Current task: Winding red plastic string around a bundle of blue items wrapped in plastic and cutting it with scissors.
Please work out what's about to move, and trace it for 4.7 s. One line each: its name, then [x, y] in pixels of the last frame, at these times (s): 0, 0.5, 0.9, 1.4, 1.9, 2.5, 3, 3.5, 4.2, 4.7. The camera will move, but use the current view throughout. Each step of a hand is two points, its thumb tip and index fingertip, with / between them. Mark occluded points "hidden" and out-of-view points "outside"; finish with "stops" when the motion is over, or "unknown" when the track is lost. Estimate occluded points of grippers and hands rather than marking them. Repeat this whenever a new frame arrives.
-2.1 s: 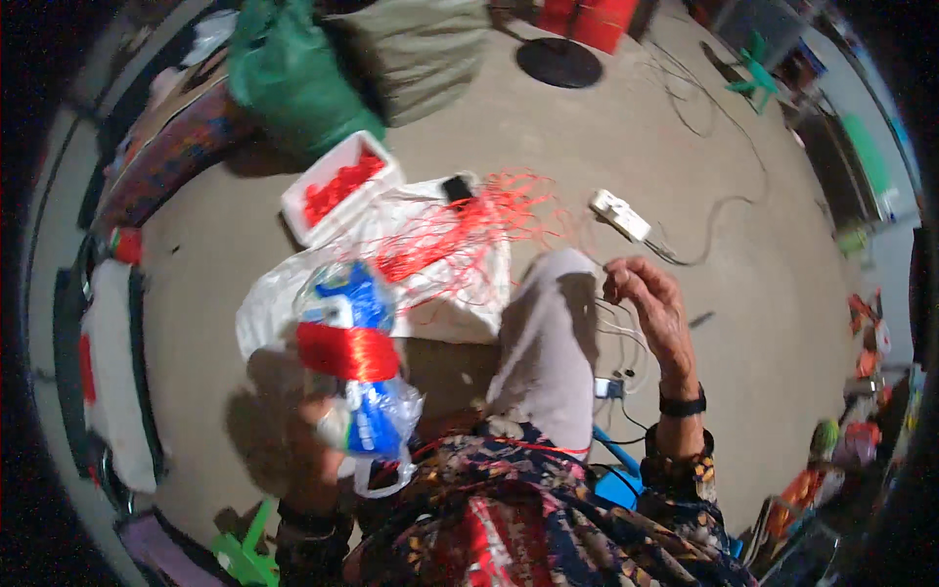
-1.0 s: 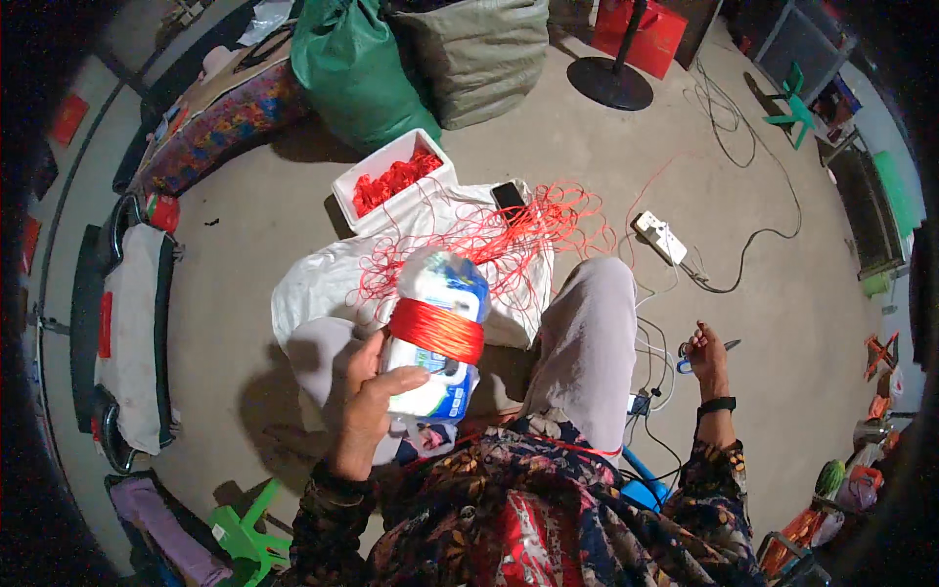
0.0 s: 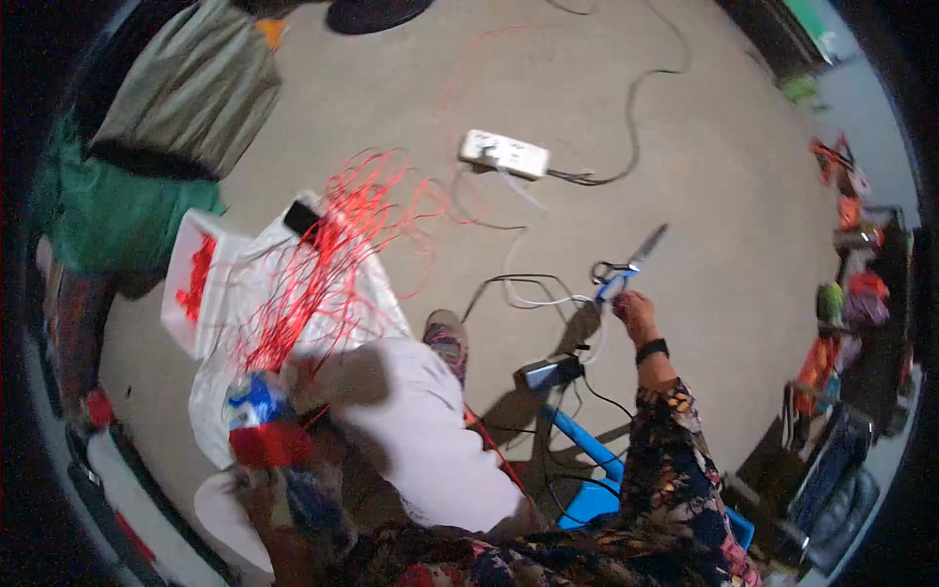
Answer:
blue and white plastic package wound with red string: [273, 448] [264, 418] [268, 420] [237, 451] [206, 518] outside outside outside outside outside
blue-handled scissors: [628, 269] [663, 285] [656, 290] [649, 290] [650, 241] outside outside outside outside outside
loose strand of red plastic string: hidden hidden hidden hidden [264, 443] [257, 474] [258, 467] [272, 493] [301, 483] [296, 464]
left hand: [300, 472]/[291, 444] [268, 452]/[259, 427] [262, 451]/[257, 435] [254, 495]/[235, 472] [231, 562]/[221, 544] outside outside outside outside outside
right hand: [622, 292]/[620, 293] [644, 289]/[649, 294] [635, 294]/[637, 293] [657, 282]/[651, 289] [672, 253]/[656, 263] outside/[329, 564] outside/[367, 585] [337, 586]/[355, 569] outside/[335, 579] [328, 582]/[336, 562]

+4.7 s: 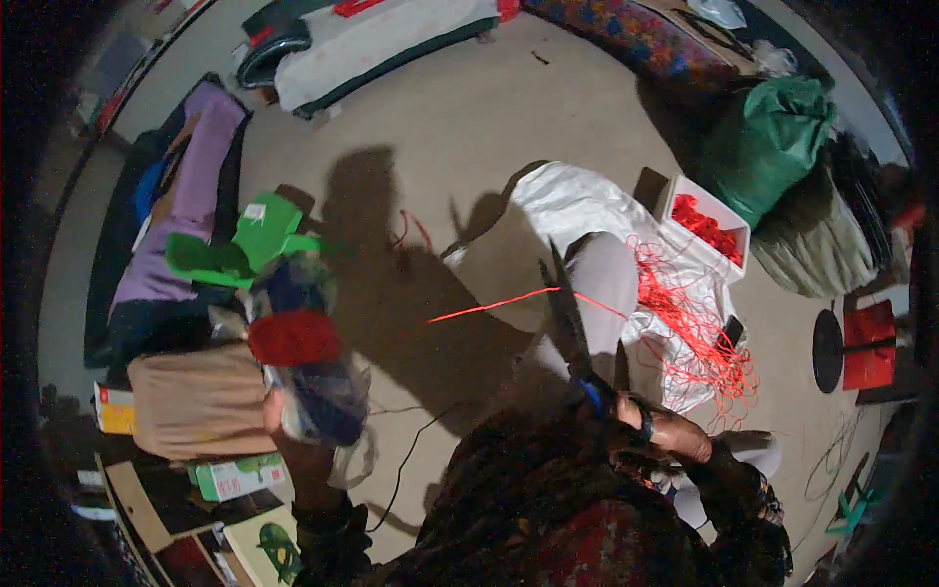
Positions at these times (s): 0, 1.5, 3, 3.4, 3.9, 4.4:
blue and white plastic package wound with red string: [295, 342] [335, 237] [388, 334] [505, 273] [649, 314] [660, 333]
blue-handled scissors: [578, 360] [552, 394] [492, 378] [801, 392] [702, 538] [661, 546]
loose strand of red plastic string: [528, 295] [524, 312] [570, 319] stops
left hand: [275, 396]/[294, 387] [317, 314]/[292, 254] [402, 249]/[391, 200] [579, 304]/[585, 281] [671, 329]/[671, 321] [665, 333]/[659, 329]
right hand: [612, 418]/[594, 411] [642, 486]/[611, 469] [585, 462]/[559, 472] [815, 438]/[782, 439] [719, 530]/[706, 534] [680, 535]/[670, 537]

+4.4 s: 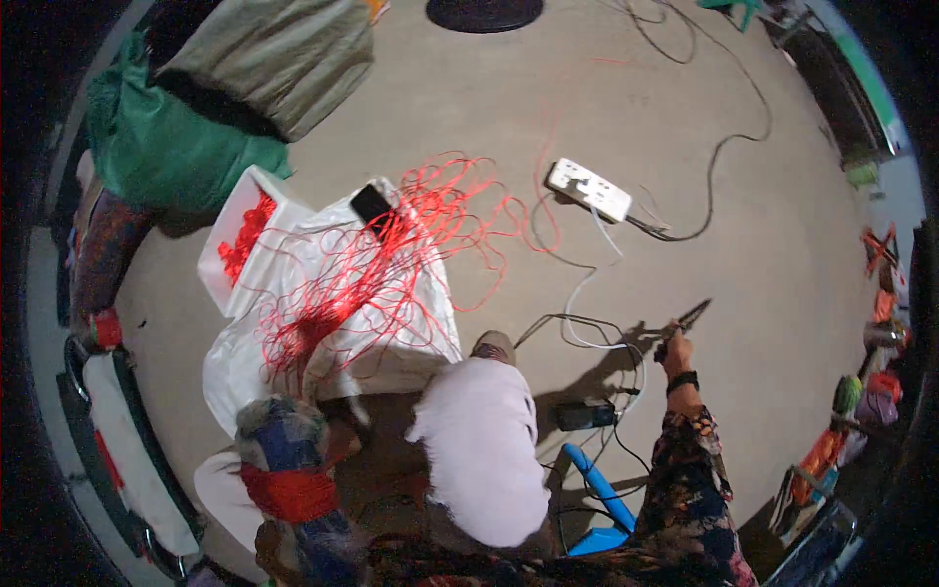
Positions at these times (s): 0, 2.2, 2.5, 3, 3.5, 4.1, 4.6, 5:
blue and white plastic package wound with red string: [291, 490] [135, 514] [149, 523] [155, 549] [186, 574] outside outside outside
blue-handled scissors: [681, 327] [684, 299] [696, 292] [607, 401] stops
loose strand of red plastic string: [301, 516] [301, 516] [301, 516] [301, 516] [301, 516] [227, 479] [125, 456] [112, 486]
left hand: [287, 491]/[291, 476] [144, 561]/[141, 531] [185, 571]/[162, 546] [164, 582]/[164, 559] outside/[199, 582] outside outside outside
right hand: [673, 319]/[669, 334] [658, 302]/[654, 300] [667, 290]/[663, 294] [413, 111]/[406, 108] [225, 498]/[224, 491] [204, 514]/[197, 499] [111, 488]/[111, 468] [104, 527]/[103, 508]

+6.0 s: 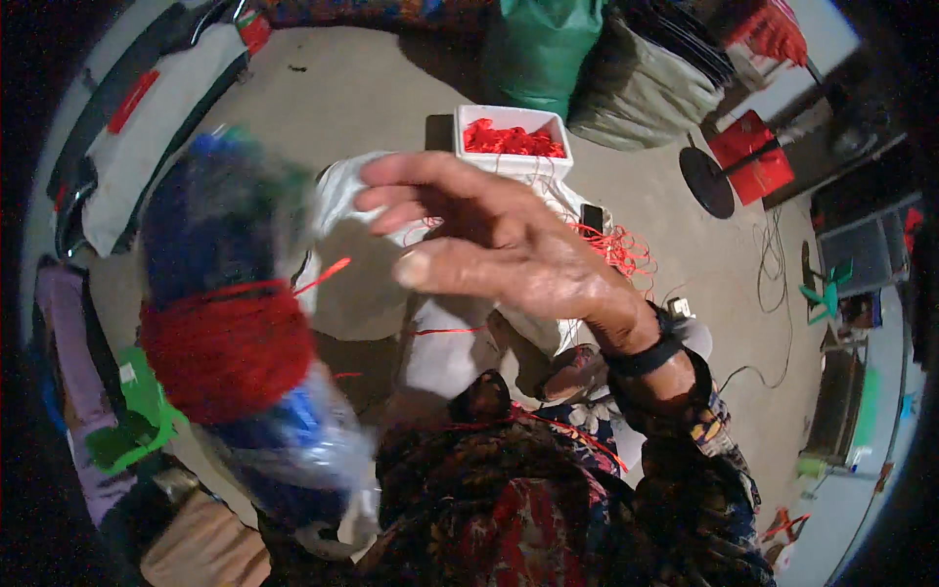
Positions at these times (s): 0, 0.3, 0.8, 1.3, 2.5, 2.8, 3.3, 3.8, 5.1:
blue and white plastic package wound with red string: [235, 346] [256, 254] [416, 268] [510, 302] [526, 414] [525, 411] [433, 377] [473, 355] [537, 421]
left hand: [188, 401]/[205, 363] [210, 358]/[238, 314] [344, 307]/[397, 263] [442, 320]/[481, 297] [477, 381]/[503, 351] [470, 365]/[502, 338] [432, 369]/[498, 363] [455, 352]/[529, 335] [502, 447]/[513, 383]
right hand: [404, 271]/[379, 188] [551, 313]/[481, 262] [565, 327]/[532, 311] [582, 341]/[559, 297] [551, 471]/[577, 360] [550, 465]/[573, 358] [563, 401]/[556, 377] [540, 413]/[539, 373] [553, 472]/[593, 372]

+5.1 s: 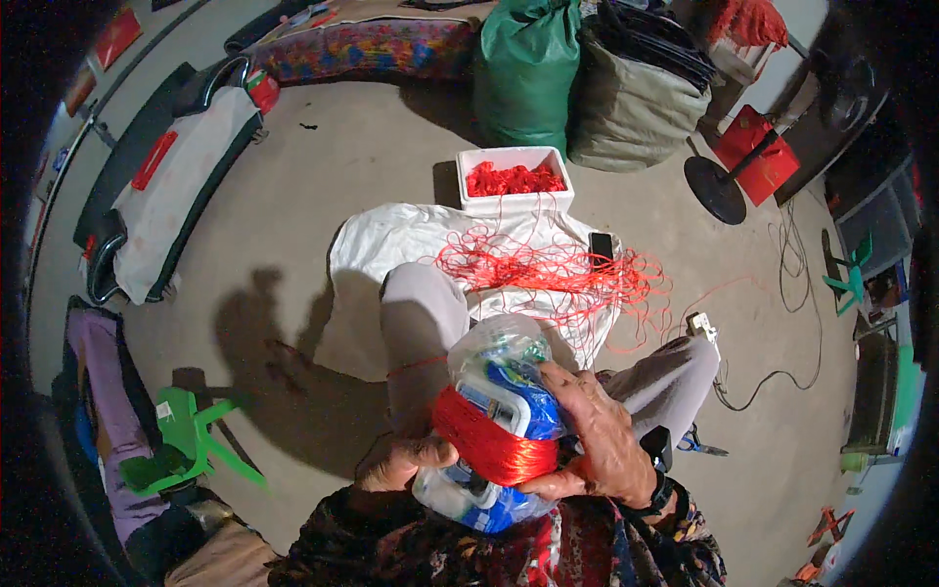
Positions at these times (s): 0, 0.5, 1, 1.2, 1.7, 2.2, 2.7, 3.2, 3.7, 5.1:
blue and white plastic package wound with red string: [496, 430] [514, 420] [508, 421] [507, 422] [503, 424] [505, 433] [482, 415] [486, 414] [490, 436] [504, 409]
left hand: [454, 454]/[484, 398] [492, 446]/[503, 407] [494, 444]/[495, 407] [496, 441]/[501, 414] [485, 433]/[504, 408] [490, 415]/[513, 392] [499, 426]/[520, 404] [489, 402]/[511, 373] [502, 403]/[516, 371] [463, 439]/[494, 413]
right hand: [517, 487]/[544, 372] [540, 472]/[563, 363] [532, 461]/[542, 377] [535, 454]/[544, 381] [533, 478]/[548, 376] [531, 475]/[544, 398] [547, 445]/[578, 375] [540, 455]/[565, 360] [552, 462]/[577, 383] [558, 429]/[572, 384]

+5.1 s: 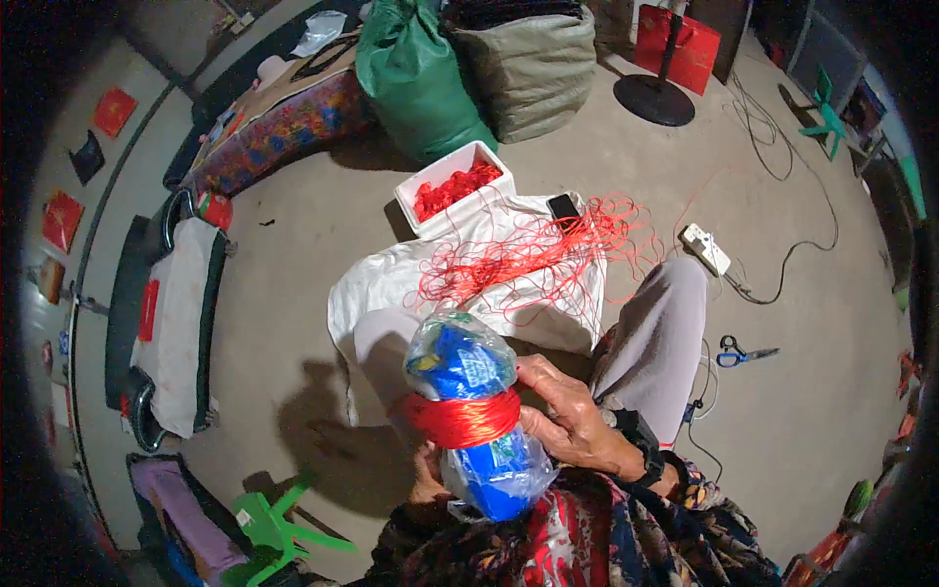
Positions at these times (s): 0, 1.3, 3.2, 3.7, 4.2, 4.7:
blue and white plastic package wound with red string: [465, 415] [468, 423] [458, 430] [452, 432] [446, 433] [442, 436]
left hand: [444, 453]/[475, 418] [498, 452]/[452, 428] [488, 465]/[452, 424] [478, 457]/[442, 424] [467, 457]/[443, 426] [457, 458]/[441, 426]
right hand: [513, 419]/[510, 372] [467, 447]/[465, 383] [463, 445]/[443, 408] [477, 448]/[477, 412] [469, 444]/[467, 414] [482, 440]/[470, 417]

